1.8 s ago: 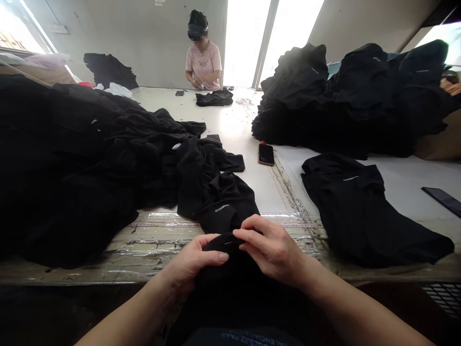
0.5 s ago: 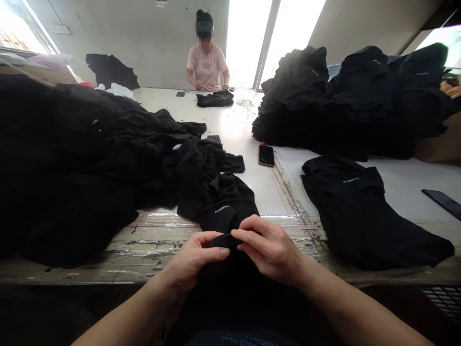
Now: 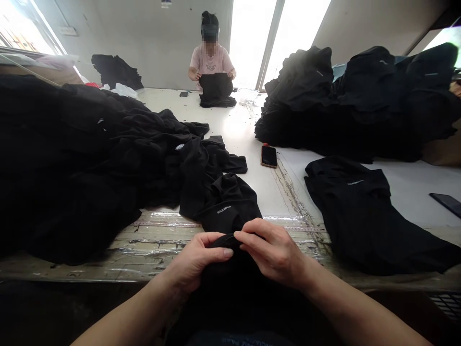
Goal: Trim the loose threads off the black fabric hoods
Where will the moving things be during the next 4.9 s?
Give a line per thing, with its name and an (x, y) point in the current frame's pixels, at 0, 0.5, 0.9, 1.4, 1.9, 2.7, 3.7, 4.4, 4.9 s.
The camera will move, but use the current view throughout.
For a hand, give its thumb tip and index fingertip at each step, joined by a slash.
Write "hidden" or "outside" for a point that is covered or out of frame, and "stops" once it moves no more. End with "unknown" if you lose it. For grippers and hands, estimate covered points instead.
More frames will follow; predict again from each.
black fabric hood with white logo: (230, 240) (232, 243) (233, 245) (242, 246) (241, 245) (241, 248) (315, 197) (306, 207) (449, 170)
red and black thread snips: hidden (236, 245) (247, 231) (262, 213) (257, 229) (251, 232) hidden outside outside
left hand: (235, 254)/(239, 245) (238, 259)/(241, 246) (240, 262)/(243, 248) (240, 259)/(243, 249) (230, 252)/(232, 244) (225, 235)/(224, 246) (174, 170)/(172, 165) unknown
right hand: (247, 243)/(235, 236) (248, 244)/(234, 238) (246, 246)/(232, 243) (261, 219)/(256, 215) (252, 233)/(244, 229) (252, 231)/(248, 224) (408, 213)/(407, 219) (458, 149)/(449, 144) outside

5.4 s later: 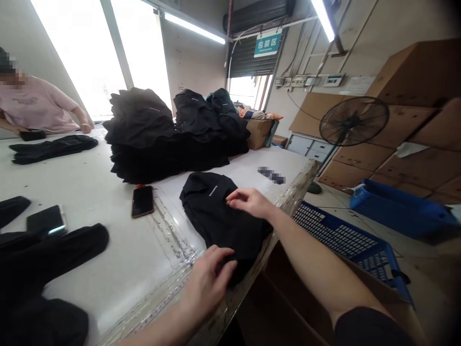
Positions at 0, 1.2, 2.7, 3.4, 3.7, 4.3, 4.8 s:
black fabric hood with white logo: (225, 213) (240, 208) (224, 223) stops
black fabric hood: (47, 322) (47, 322) outside outside outside outside outside
red and black thread snips: hidden (288, 189) (210, 272) outside outside outside (138, 345)
left hand: (233, 258)/(235, 253) (226, 221)/(228, 224) outside outside outside outside outside
right hand: (232, 202)/(230, 200) (265, 188)/(265, 183) (200, 278)/(204, 259) outside outside outside outside

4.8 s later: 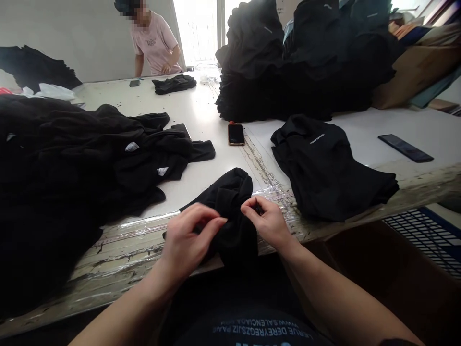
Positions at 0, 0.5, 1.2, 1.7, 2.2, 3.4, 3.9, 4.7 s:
black fabric hood: (225, 216) (223, 228) (215, 229) (208, 233) (211, 227) (197, 238) (208, 233) (202, 236)
red and black thread snips: (257, 208) (247, 215) (235, 216) (242, 216) (238, 207) (230, 186) (212, 192) (198, 215)
left hand: (222, 219)/(219, 222) (224, 208)/(221, 219) (224, 208)/(220, 220) (173, 202)/(183, 214) (221, 219)/(220, 223) (193, 212)/(201, 212) (195, 192)/(195, 201) (155, 204)/(156, 198)
right hand: (244, 206)/(245, 210) (244, 221)/(243, 209) (238, 219)/(234, 217) (235, 218)/(228, 206) (228, 208)/(225, 205) (227, 190)/(225, 188) (206, 196)/(206, 196) (192, 220)/(195, 209)

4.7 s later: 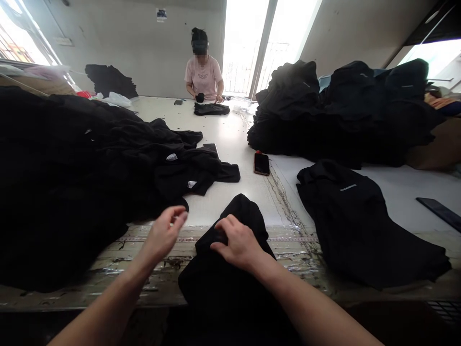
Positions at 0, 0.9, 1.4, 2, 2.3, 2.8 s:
black fabric hood: (229, 261) (238, 251) (240, 254) (230, 251) stops
red and black thread snips: (222, 236) (267, 234) (259, 229) (248, 223) (242, 219) (235, 225)
left hand: (187, 215)/(185, 208) (233, 221)/(230, 223) (234, 229)/(230, 221) (225, 225)/(220, 207) (222, 227)/(219, 206) (220, 231)/(220, 207)
right hand: (215, 241)/(219, 229) (260, 230)/(262, 233) (249, 213)/(251, 218) (227, 212)/(230, 222) (238, 223)/(235, 211) (235, 226)/(230, 225)

